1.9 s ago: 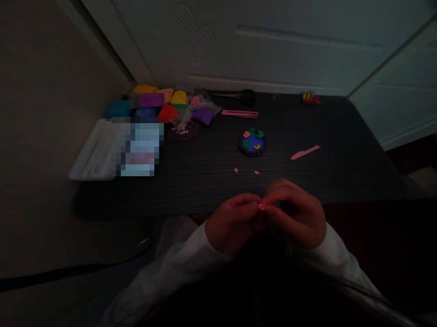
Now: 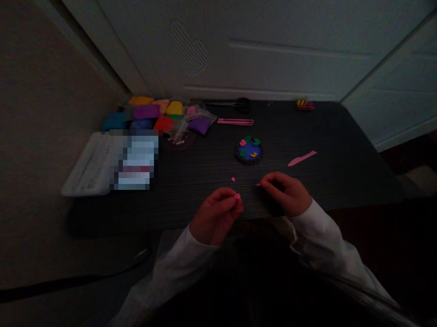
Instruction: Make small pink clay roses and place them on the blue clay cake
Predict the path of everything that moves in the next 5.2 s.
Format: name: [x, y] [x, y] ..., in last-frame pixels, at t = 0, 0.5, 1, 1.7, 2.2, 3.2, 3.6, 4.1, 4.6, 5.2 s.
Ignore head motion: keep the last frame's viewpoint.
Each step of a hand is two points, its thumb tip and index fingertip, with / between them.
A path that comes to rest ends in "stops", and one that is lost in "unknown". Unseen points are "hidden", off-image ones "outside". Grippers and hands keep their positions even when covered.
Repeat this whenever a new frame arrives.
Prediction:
small pink clay rose: [238, 196] [244, 201] [234, 195] [234, 196] [234, 200] [262, 251] [261, 255] [262, 255] [260, 250] [261, 250]
pink clay petal: [259, 185] [255, 191] [252, 197] [253, 194] [253, 192] [265, 242] [264, 249] [265, 246] [263, 245] hidden
left hand: [235, 200]/[234, 194] [242, 206]/[242, 200] [230, 198]/[231, 193] [232, 200]/[232, 194] [230, 204]/[230, 199] [258, 258]/[258, 239] [255, 259]/[262, 245] [258, 262]/[264, 245] [258, 255]/[263, 244] [257, 255]/[262, 245]
right hand: [264, 185]/[261, 184] [263, 197]/[258, 195] [266, 193]/[260, 189] [254, 199]/[247, 199] [256, 198]/[253, 195] [273, 248]/[274, 240] [274, 253]/[271, 251] [271, 252]/[271, 248] [270, 250]/[268, 247] [270, 252]/[267, 249]

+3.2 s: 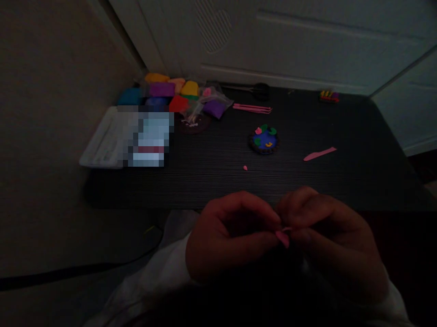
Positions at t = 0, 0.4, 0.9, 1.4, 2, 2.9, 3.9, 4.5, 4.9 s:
small pink clay rose: [283, 238] [280, 242] [281, 242] [279, 237] [279, 238] [272, 213] [275, 211] [267, 198] [262, 192]
left hand: [275, 245]/[279, 225] [272, 246]/[283, 232] [275, 249]/[285, 232] [274, 243]/[283, 232] [273, 243]/[282, 232] [268, 212]/[271, 214] [270, 209]/[269, 209] [266, 200]/[264, 197] [258, 194]/[263, 193]
right hand: [295, 237]/[299, 228] [293, 242]/[294, 239] [291, 240]/[294, 236] [290, 239]/[289, 235] [289, 240]/[289, 237] [281, 217]/[279, 212] [275, 216]/[275, 213] [274, 205]/[272, 203] [270, 201]/[267, 198]

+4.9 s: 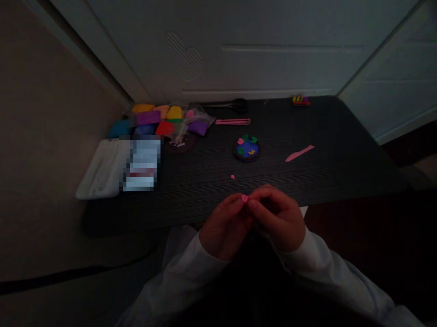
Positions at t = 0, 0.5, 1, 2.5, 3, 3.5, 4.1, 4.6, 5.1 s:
left hand: [242, 200]/[246, 199] [243, 199]/[245, 197] [245, 208]/[237, 190] [245, 206]/[239, 188] [244, 204]/[235, 185] [245, 206]/[235, 185] [244, 209]/[234, 186] stops
right hand: [252, 205]/[249, 203] [248, 207]/[246, 199] [251, 208]/[245, 200] [251, 211]/[246, 205] stops

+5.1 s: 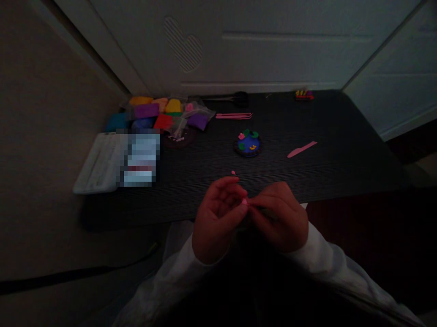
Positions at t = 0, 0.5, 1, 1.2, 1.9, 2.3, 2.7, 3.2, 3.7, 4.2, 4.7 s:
small pink clay rose: [245, 202] [246, 200] [239, 196] [238, 191] [219, 171] [220, 168] stops
pink clay petal: [234, 173] [234, 173] [234, 173] [234, 173] [234, 173] [232, 171] [238, 166] [237, 169] [244, 165] [233, 177] [236, 177]
left hand: [247, 207]/[236, 181] [249, 208]/[236, 180] [242, 204]/[229, 175] [237, 199]/[237, 170] [219, 175]/[220, 151] [220, 172]/[219, 150] [220, 173]/[219, 152] [211, 166]/[211, 157] [211, 167]/[213, 159] [231, 180]/[235, 175] [230, 181]/[233, 174]
right hand: [252, 211]/[249, 204] [254, 208]/[251, 203] [258, 206]/[255, 194] [260, 201]/[257, 187] [241, 180]/[238, 173] [235, 176]/[234, 174] [242, 172]/[238, 169] [240, 170]/[239, 170] [243, 166]/[244, 166] [235, 178]/[235, 177] [236, 176]/[235, 177]

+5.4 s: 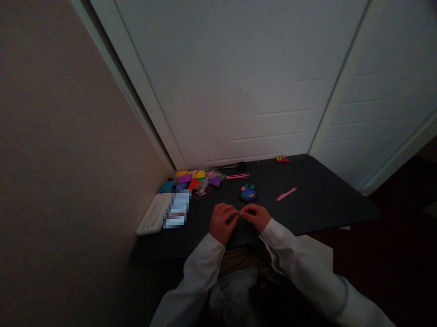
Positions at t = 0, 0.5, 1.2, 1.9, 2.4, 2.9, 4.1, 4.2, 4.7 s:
pink clay petal: [240, 213] [245, 208] [245, 210] [243, 211] [247, 205] [247, 206] [242, 214] [244, 212] [241, 217]
left hand: [238, 216]/[239, 213] [233, 213]/[235, 211] [227, 209]/[226, 206] stops
right hand: [240, 214]/[241, 215] [245, 209]/[247, 211] [244, 209]/[247, 211] [243, 212]/[246, 210] [247, 206]/[247, 207] [247, 207]/[245, 204] [242, 212]/[246, 217] [243, 211]/[249, 217] [240, 216]/[247, 217]

